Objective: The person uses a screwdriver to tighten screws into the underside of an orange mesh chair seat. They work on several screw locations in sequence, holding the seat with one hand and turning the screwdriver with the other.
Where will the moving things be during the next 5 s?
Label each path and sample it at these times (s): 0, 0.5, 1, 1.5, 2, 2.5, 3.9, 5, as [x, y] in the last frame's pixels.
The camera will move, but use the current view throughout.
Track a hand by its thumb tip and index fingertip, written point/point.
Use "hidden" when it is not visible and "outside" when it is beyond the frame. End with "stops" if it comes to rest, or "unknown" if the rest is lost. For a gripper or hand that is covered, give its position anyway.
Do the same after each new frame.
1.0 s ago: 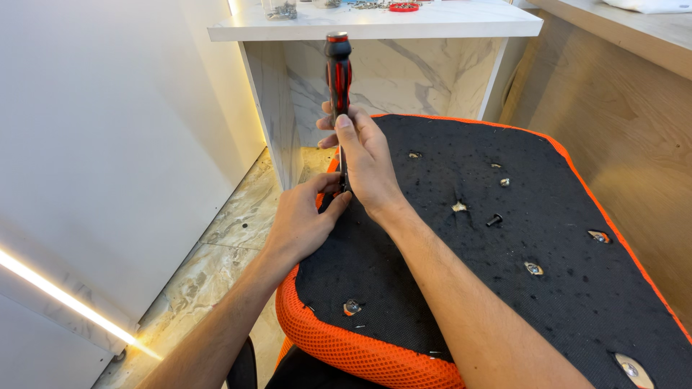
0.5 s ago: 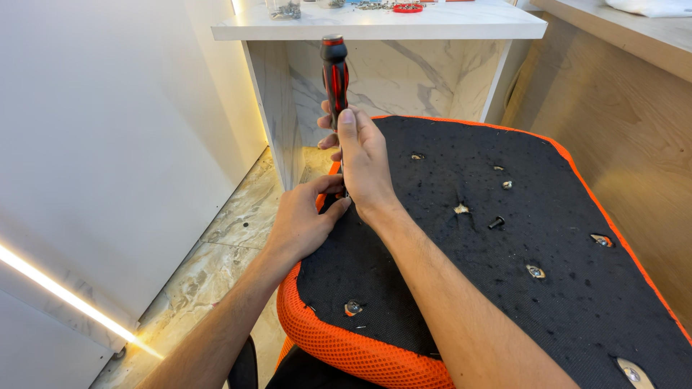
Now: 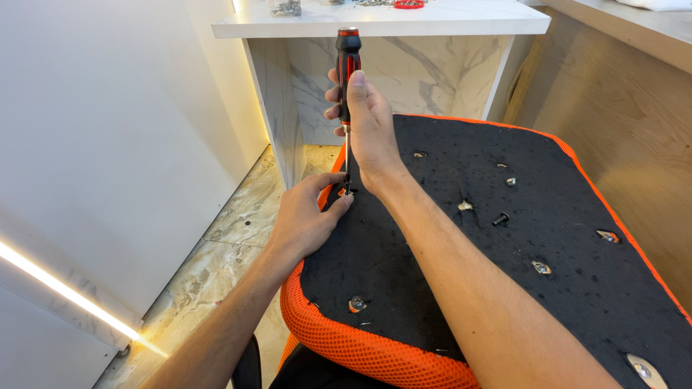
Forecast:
red and black screwdriver: [347, 102] [354, 103] [369, 109] [369, 110] [362, 109] [367, 111] [373, 110] [359, 109]
right hand: [359, 73]/[335, 78] [365, 89]/[342, 89] [358, 91]/[353, 96] [379, 80]/[369, 75] [364, 88]/[356, 84] [354, 103]/[356, 105] [382, 100]/[355, 102] [341, 111]/[344, 106]

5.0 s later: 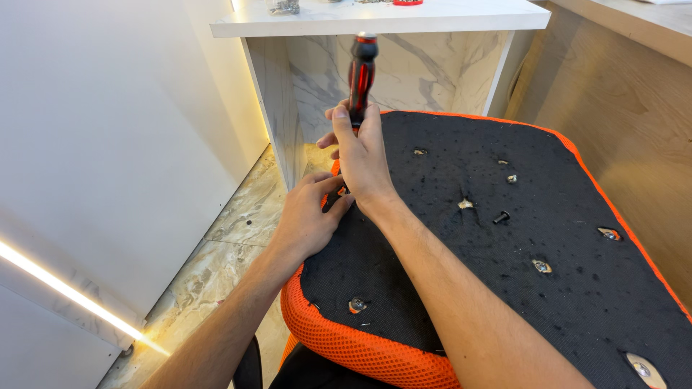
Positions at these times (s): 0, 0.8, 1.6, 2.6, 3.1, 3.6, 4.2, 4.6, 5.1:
red and black screwdriver: [358, 106] [369, 105] [375, 106] [371, 103] [379, 105] [368, 103] [363, 104] [378, 109] [354, 110]
left hand: [350, 198]/[344, 179] [349, 198]/[342, 180] [358, 202]/[351, 186] [352, 176]/[343, 155] [360, 192]/[358, 175] [359, 198]/[353, 179] stops
right hand: [339, 108]/[343, 104] [376, 103]/[352, 100] [362, 99]/[356, 99] [366, 95]/[353, 93] [374, 93]/[364, 89] [365, 93]/[352, 87] [370, 94]/[352, 90] [361, 100]/[357, 103] [334, 106]/[343, 103]

